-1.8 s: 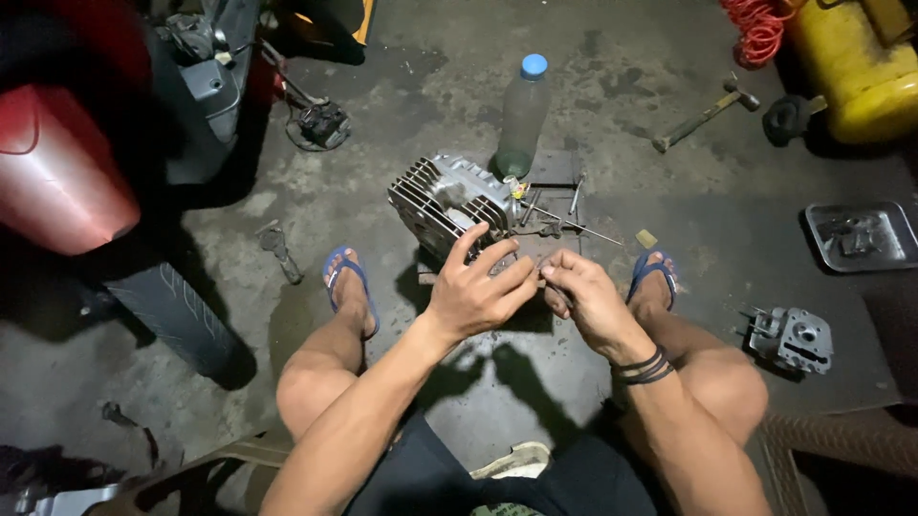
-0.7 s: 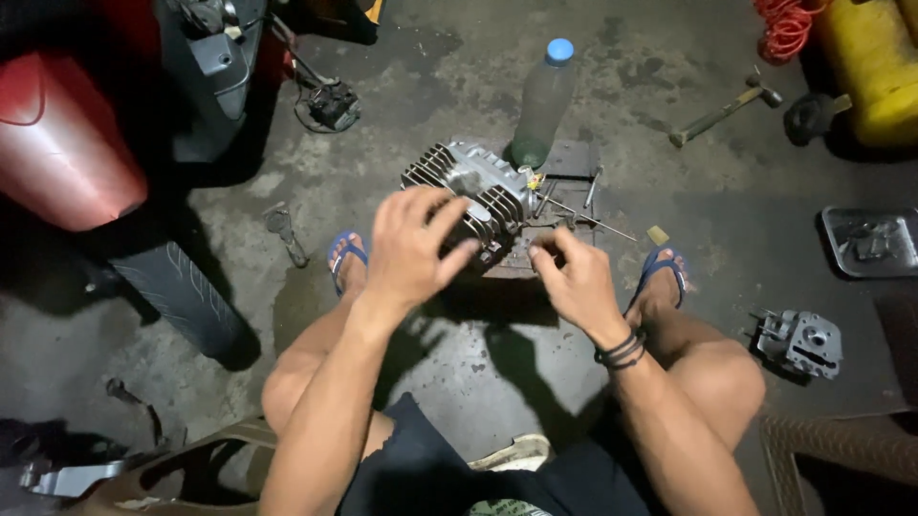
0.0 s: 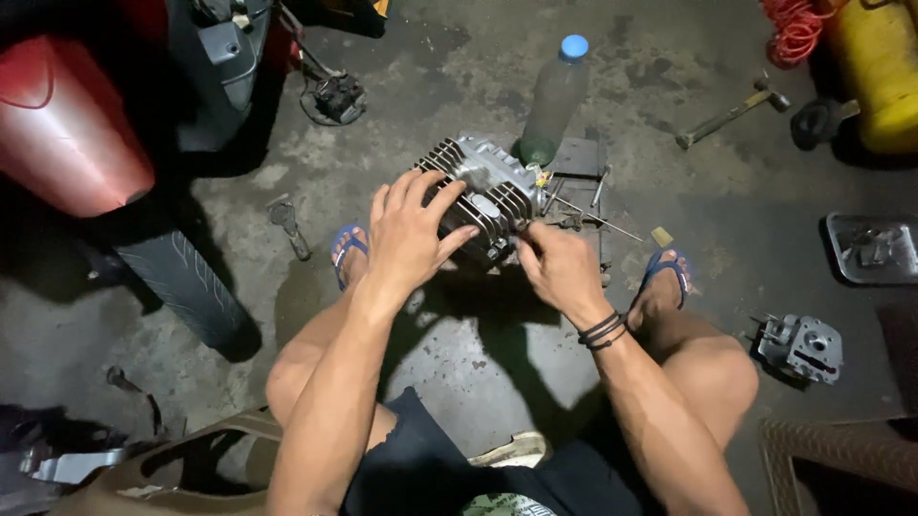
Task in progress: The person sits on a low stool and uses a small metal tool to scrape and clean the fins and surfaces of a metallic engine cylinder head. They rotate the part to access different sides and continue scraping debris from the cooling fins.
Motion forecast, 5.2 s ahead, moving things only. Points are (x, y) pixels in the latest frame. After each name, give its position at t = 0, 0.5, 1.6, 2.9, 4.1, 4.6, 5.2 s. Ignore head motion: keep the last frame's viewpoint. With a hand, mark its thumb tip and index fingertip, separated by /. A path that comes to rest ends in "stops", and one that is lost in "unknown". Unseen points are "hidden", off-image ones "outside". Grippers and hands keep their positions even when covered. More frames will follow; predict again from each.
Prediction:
finned metal cylinder head: (476, 195) (476, 195) (476, 195) (476, 195) (511, 208) (517, 225) (531, 243)
small metal scraping tool: (526, 236) (523, 234) (514, 234) (517, 235) (599, 230) (578, 255) (583, 267)
left hand: (474, 232)/(462, 186) (471, 232)/(460, 187) (471, 230)/(461, 187) (469, 234)/(459, 187) (521, 238)/(469, 170) (524, 273)/(480, 198) (542, 297)/(519, 234)
right hand: (520, 247)/(529, 246) (522, 238)/(524, 238) (511, 231)/(510, 236) (514, 239)/(517, 240) (601, 230)/(602, 233) (580, 233)/(574, 241) (588, 249)/(585, 258)

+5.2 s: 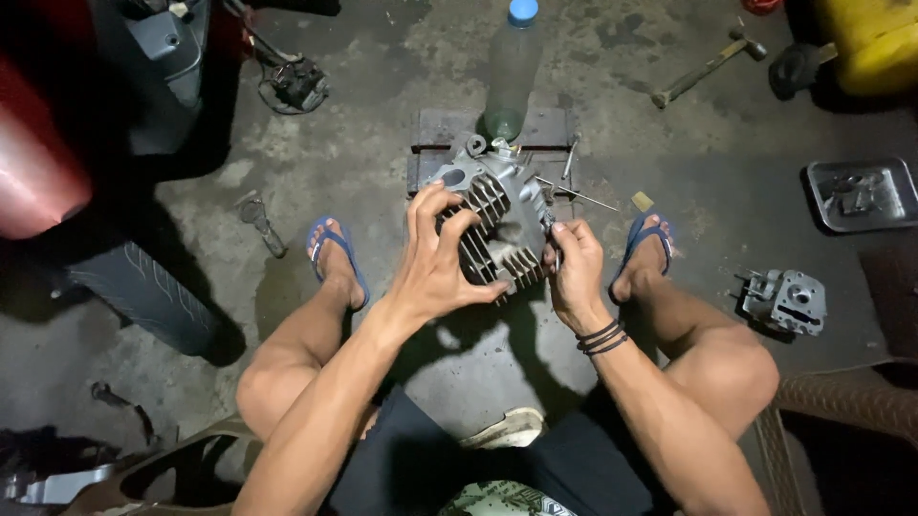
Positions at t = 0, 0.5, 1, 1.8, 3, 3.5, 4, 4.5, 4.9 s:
finned metal cylinder head: (491, 226) (476, 231) (475, 233) (460, 235) (458, 233) (457, 229) (465, 233) (479, 227) (483, 218)
small metal scraping tool: (554, 244) (546, 252) (549, 256) (545, 257) (540, 258) (536, 257) (543, 253) (553, 250) (556, 248)
left hand: (508, 281)/(476, 218) (488, 288)/(442, 226) (475, 284)/(438, 225) (431, 276)/(413, 236) (414, 272)/(404, 235) (416, 269)/(401, 229) (448, 260)/(419, 229) (470, 249)/(444, 219) (486, 240)/(461, 207)

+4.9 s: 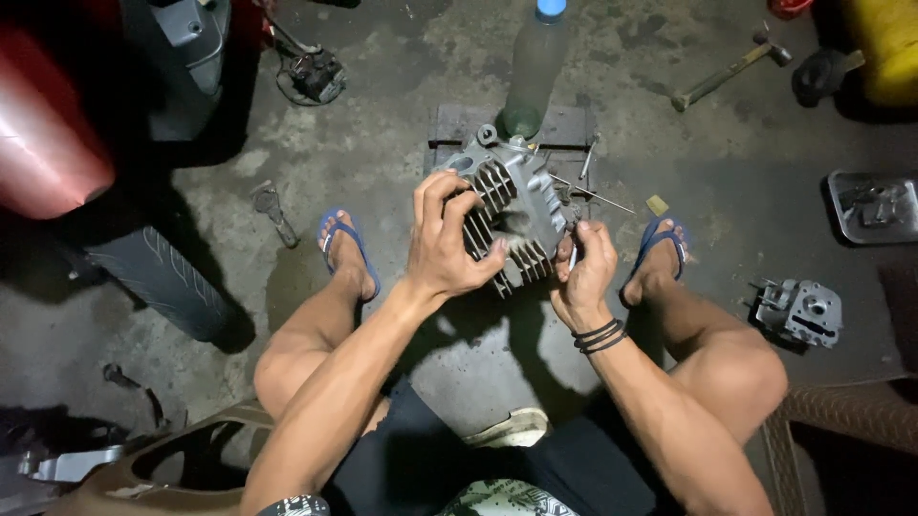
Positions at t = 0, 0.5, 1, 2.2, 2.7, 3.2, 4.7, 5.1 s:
finned metal cylinder head: (501, 215) (505, 193) (490, 182) (484, 178) (480, 178) (480, 177) (479, 177) (485, 181)
small metal scraping tool: (572, 248) (571, 233) (555, 225) (544, 208) (530, 236) (550, 213) (527, 203) (536, 223)
left hand: (503, 237)/(480, 203) (507, 189)/(488, 156) (467, 155)/(444, 135) (484, 171)/(458, 144) (478, 171)/(456, 149) (478, 171)/(455, 149) (482, 173)/(462, 152) (482, 174)/(469, 157)
right hand: (584, 222)/(578, 236) (583, 206)/(580, 220) (557, 197)/(556, 204) (538, 208)/(543, 214) (535, 246)/(540, 247) (545, 223)/(549, 222) (513, 208)/(524, 216) (527, 227)/(540, 236)

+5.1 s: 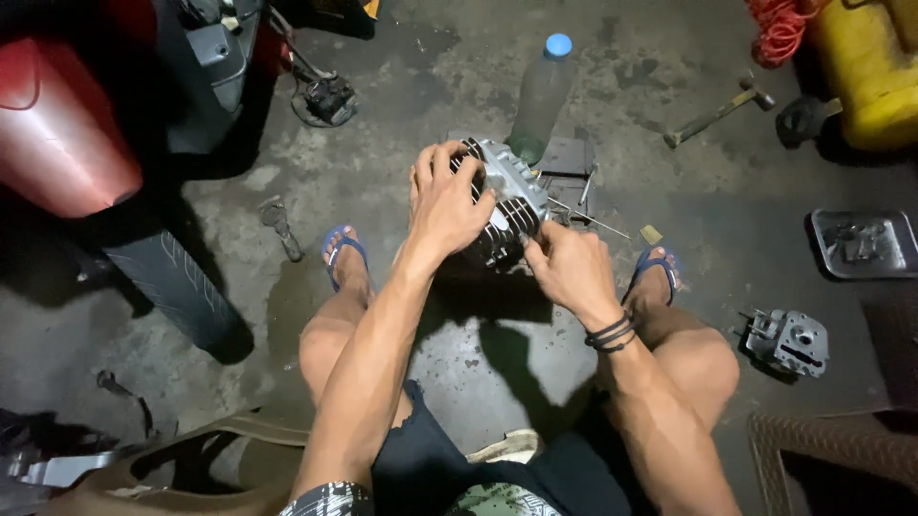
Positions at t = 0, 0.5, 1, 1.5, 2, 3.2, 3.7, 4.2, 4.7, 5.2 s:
left hand: (491, 194)/(479, 178) (490, 195)/(476, 179) (492, 197)/(479, 182) (488, 197)/(474, 176) (489, 199)/(477, 182) (487, 196)/(474, 180) (480, 194)/(468, 190) stops
right hand: (531, 245)/(542, 254) (530, 243)/(541, 250) (544, 249)/(553, 252) (524, 224)/(540, 237) (534, 243)/(544, 246) (525, 246)/(530, 244) (528, 243)/(539, 242) (523, 239)/(532, 232) (523, 239)/(537, 251) (526, 220)/(532, 227)

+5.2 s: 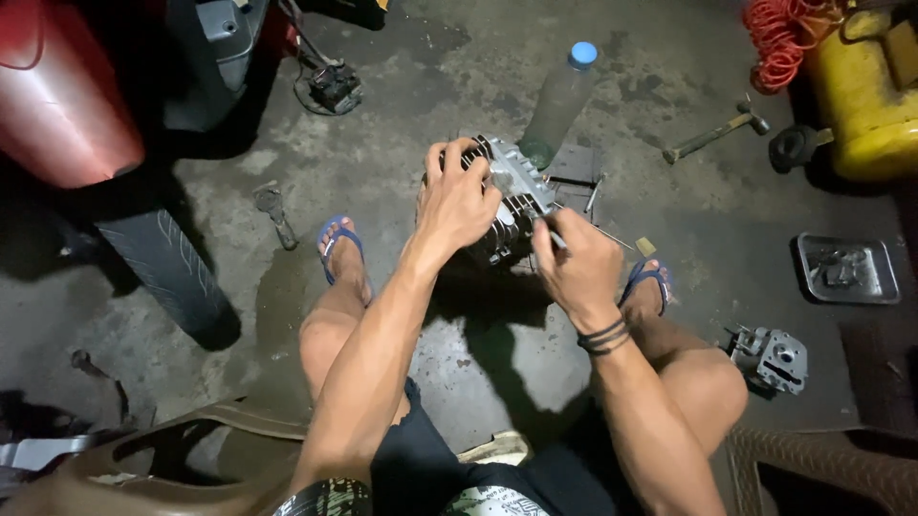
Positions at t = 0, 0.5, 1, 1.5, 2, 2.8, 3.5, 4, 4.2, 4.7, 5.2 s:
small metal scraping tool: (552, 234) (551, 250) (538, 237) (545, 242) (553, 262) (559, 254) (551, 254) (563, 263) (561, 273) (578, 255) (569, 252)
right hand: (541, 223)/(546, 230) (533, 244)/(543, 251) (529, 225)/(537, 236) (535, 236)/(548, 245) (541, 256)/(554, 261) (550, 241)/(561, 249) (544, 248)/(554, 255) (555, 250)/(567, 263) (554, 270)/(563, 275) (569, 248)/(574, 253) (558, 239)/(561, 243)

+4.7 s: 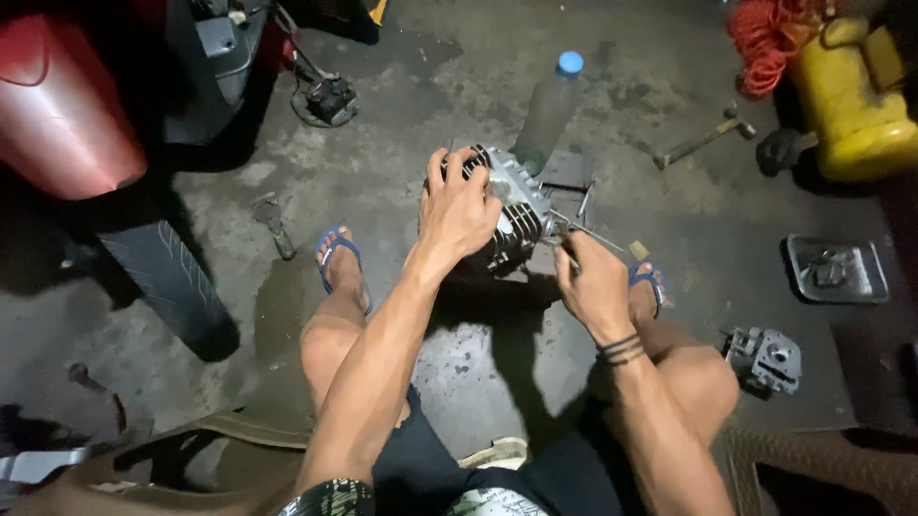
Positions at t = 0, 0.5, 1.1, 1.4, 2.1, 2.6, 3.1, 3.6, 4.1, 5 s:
small metal scraping tool: (569, 257) (561, 254) (550, 250) (622, 236) (635, 260) (595, 278) (535, 276) (532, 279) (570, 283) (557, 261)
left hand: (488, 202)/(481, 196) (485, 201)/(476, 195) (486, 199)/(476, 192) (549, 224)/(540, 176) (593, 256)/(595, 254) (582, 276)/(583, 272) (533, 274)/(535, 260) (515, 278)/(518, 266) (555, 285)/(559, 277) (549, 268)/(546, 231)
right hand: (561, 250)/(566, 255) (549, 241)/(553, 245) (542, 244)/(551, 250) (594, 230)/(604, 227) (624, 271)/(623, 257) (612, 267)/(598, 270) (542, 279)/(547, 281) (530, 289)/(528, 270) (570, 289)/(576, 271) (562, 263)/(561, 258)

